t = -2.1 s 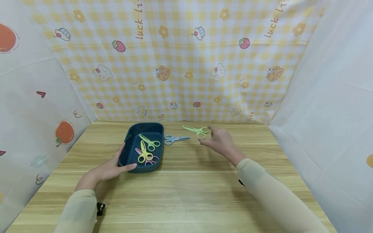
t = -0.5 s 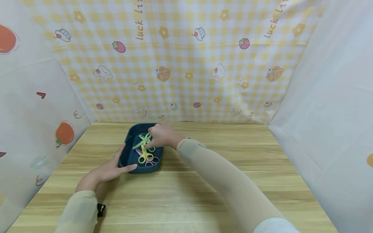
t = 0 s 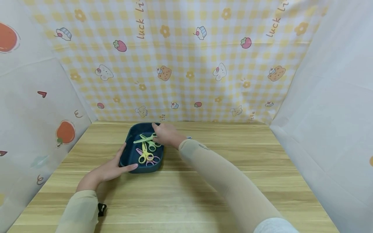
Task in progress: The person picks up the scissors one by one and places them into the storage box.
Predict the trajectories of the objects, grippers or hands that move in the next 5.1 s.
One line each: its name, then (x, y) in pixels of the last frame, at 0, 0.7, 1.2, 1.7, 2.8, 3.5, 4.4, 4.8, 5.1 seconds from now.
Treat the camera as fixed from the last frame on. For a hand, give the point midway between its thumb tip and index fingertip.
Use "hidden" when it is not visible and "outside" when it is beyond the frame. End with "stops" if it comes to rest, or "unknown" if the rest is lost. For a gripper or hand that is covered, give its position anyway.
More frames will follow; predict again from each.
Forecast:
light blue scissors: (176, 140) (176, 140) (176, 140) (176, 140) (186, 147) (201, 145) stops
right hand: (149, 132) (158, 123) (169, 120) (171, 136) (184, 158) (204, 157) stops

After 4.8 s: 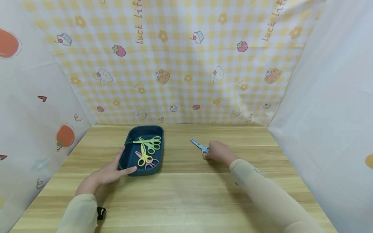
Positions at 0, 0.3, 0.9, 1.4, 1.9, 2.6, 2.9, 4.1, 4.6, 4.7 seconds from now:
light blue scissors: (200, 147) (199, 146) (199, 147) (200, 147) (200, 147) (187, 131) (182, 130) (156, 130) (148, 141) (146, 143)
right hand: (205, 158) (204, 157) (204, 157) (204, 159) (204, 159) (192, 140) (187, 138) (163, 140) (154, 151) (153, 153)

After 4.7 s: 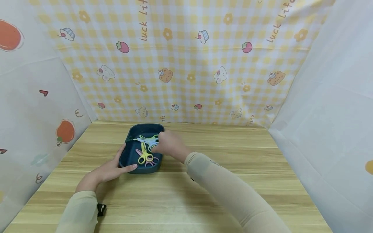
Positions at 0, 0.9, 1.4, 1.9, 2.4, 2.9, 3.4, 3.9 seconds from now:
light blue scissors: (147, 142) (149, 148) stops
right hand: (154, 152) (151, 157) (151, 157) (154, 152) (158, 149) (170, 137) (190, 136) (209, 153)

